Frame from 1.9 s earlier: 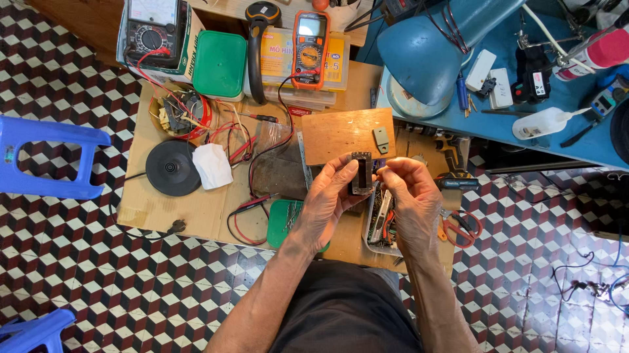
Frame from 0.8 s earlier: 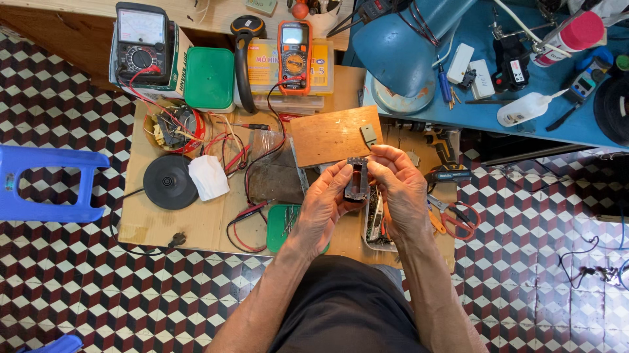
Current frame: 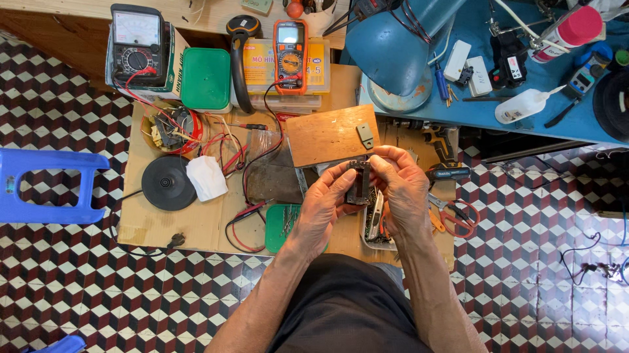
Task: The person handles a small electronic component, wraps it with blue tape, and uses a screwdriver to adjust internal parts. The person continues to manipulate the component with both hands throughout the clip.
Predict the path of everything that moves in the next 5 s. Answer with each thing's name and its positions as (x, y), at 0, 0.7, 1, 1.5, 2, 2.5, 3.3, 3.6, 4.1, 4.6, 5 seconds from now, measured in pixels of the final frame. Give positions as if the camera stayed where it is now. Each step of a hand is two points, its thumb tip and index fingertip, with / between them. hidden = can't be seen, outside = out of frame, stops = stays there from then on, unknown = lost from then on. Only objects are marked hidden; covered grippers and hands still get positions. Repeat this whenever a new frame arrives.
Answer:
black rectangular plastic bobbin: (359, 182) (356, 183) (358, 183) (359, 184) (359, 184) (358, 186) (354, 185) (352, 184) (354, 182) (348, 178) (348, 174)
left hand: (346, 175)/(356, 166) (343, 173)/(357, 168) (344, 174)/(356, 167) (346, 175)/(358, 168) (346, 176)/(358, 168) (346, 178)/(357, 171) (342, 180)/(353, 169) (340, 177)/(354, 170) (344, 182)/(351, 167) (355, 188)/(344, 159) (355, 194)/(337, 161)
right hand: (377, 159)/(377, 149) (372, 163)/(374, 151) (376, 162)/(375, 150) (377, 163)/(378, 151) (375, 166)/(377, 152) (378, 166)/(378, 153) (369, 176)/(374, 155) (368, 174)/(373, 155) (370, 175)/(374, 155) (395, 171)/(395, 158) (392, 176)/(400, 161)

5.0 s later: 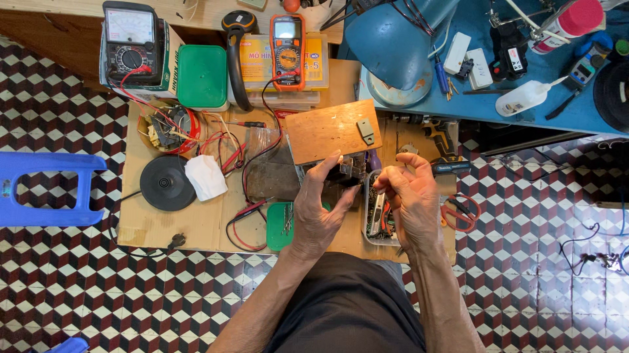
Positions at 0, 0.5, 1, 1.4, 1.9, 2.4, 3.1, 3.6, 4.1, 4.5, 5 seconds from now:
black rectangular plastic bobbin: (348, 170) (347, 169) (353, 170) (350, 174) (346, 177) (347, 180) (353, 182) (337, 172) (337, 172) (333, 172) (330, 172)
left hand: (355, 189)/(336, 156) (354, 190)/(340, 154) (359, 183)/(344, 158) (364, 184)/(348, 160) (358, 190)/(342, 167) (358, 195)/(342, 173) (360, 197)/(347, 174) (324, 170)/(339, 162) (322, 172)/(341, 163) (317, 171)/(339, 164) (312, 171)/(330, 160)
right hand: (392, 170)/(400, 155) (389, 172)/(394, 158) (385, 173)/(378, 164) (377, 172)/(365, 169) (369, 174)/(363, 170) (369, 179)/(364, 170) (382, 173)/(375, 156) (548, 276)/(541, 260) (571, 291)/(574, 275) (517, 233)/(522, 212) (380, 173)/(378, 167)

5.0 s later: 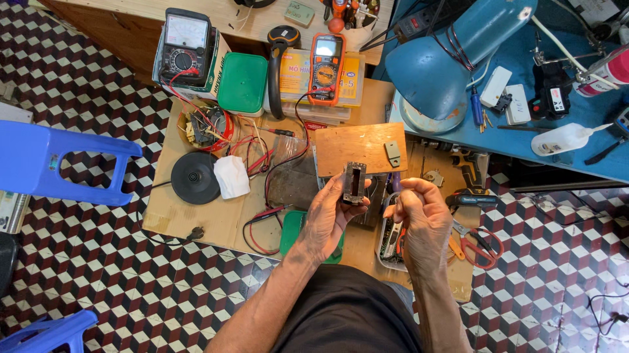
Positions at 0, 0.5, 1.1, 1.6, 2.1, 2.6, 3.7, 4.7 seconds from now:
black rectangular plastic bobbin: (355, 182) (354, 183) (353, 185) (352, 186) (351, 188) (367, 164) (364, 148) (368, 153)
left hand: (337, 179)/(356, 171) (338, 178)/(361, 177) (340, 178)/(361, 176) (339, 177)/(359, 176) (339, 178)/(357, 179) (353, 148)/(379, 153) (356, 158)/(369, 126) (359, 160)/(362, 147)
right hand: (406, 191)/(404, 184) (383, 195)/(385, 174) (377, 198)/(374, 177) (376, 198)/(375, 177) (377, 188)/(369, 173) (390, 158)/(386, 151) (405, 162)/(403, 155) (411, 186)/(404, 186)

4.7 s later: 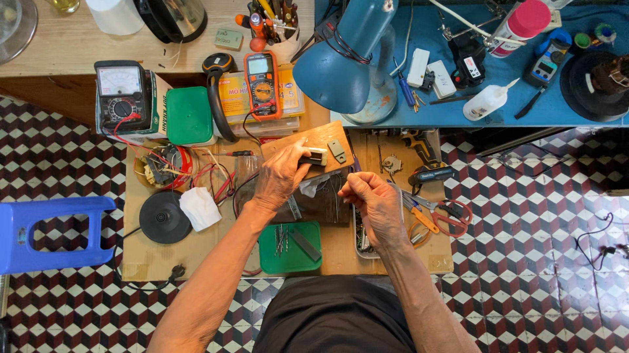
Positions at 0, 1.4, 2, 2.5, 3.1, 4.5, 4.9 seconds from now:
black rectangular plastic bobbin: (313, 157) (317, 153) (364, 182) (373, 186) (367, 199) stops
left hand: (307, 165)/(305, 152) (313, 159)/(291, 138) (367, 194)/(336, 179) (360, 203)/(350, 193) (346, 204)/(349, 192) (347, 202)/(351, 189) (353, 204)/(356, 191)
right hand: (356, 179)/(351, 181) (397, 201)/(385, 189) (374, 184)/(360, 176) (375, 191)/(368, 166) (367, 199)/(362, 177) stops

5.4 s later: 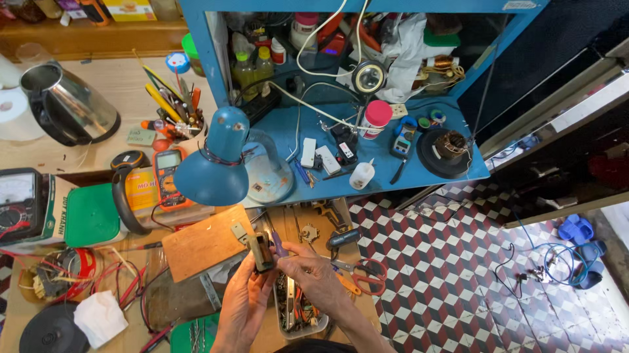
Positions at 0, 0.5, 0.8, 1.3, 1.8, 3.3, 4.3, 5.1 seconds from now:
black rectangular plastic bobbin: (261, 252) (280, 250) (281, 243) (257, 275) (225, 244) (179, 225) stops
blue spool of copper wire: (437, 118) (437, 118) (437, 118) (437, 118) (437, 118) (437, 118) (437, 118) (387, 118)
left hand: (249, 260)/(262, 253) (282, 264)/(282, 257) (268, 247)/(275, 243) (242, 276)/(257, 269) (217, 238)/(218, 236) (324, 245)/(341, 233) (339, 217)/(348, 229) (330, 232)/(323, 232)
right hand: (283, 263)/(276, 265) (300, 262)/(294, 250) (302, 264)/(296, 260) (289, 268)/(285, 268) (288, 288)/(278, 292) (360, 257)/(359, 245) (463, 162)/(460, 157) (390, 125)/(385, 109)

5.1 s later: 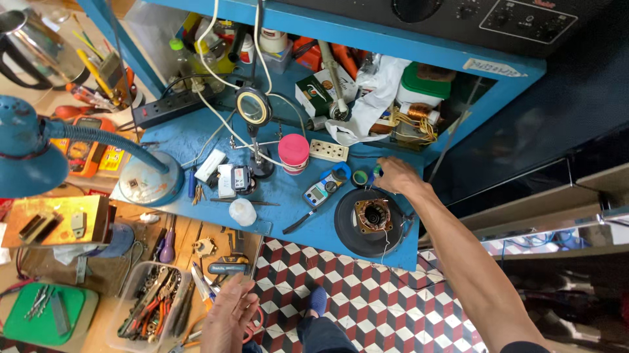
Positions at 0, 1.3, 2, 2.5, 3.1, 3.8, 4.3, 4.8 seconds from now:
blue spool of copper wire: (377, 174) outside outside outside outside outside outside outside
left hand: (233, 288)/(239, 280) outside outside outside outside outside outside outside/(40, 346)
right hand: (377, 182)/(382, 160) outside outside outside outside outside outside outside

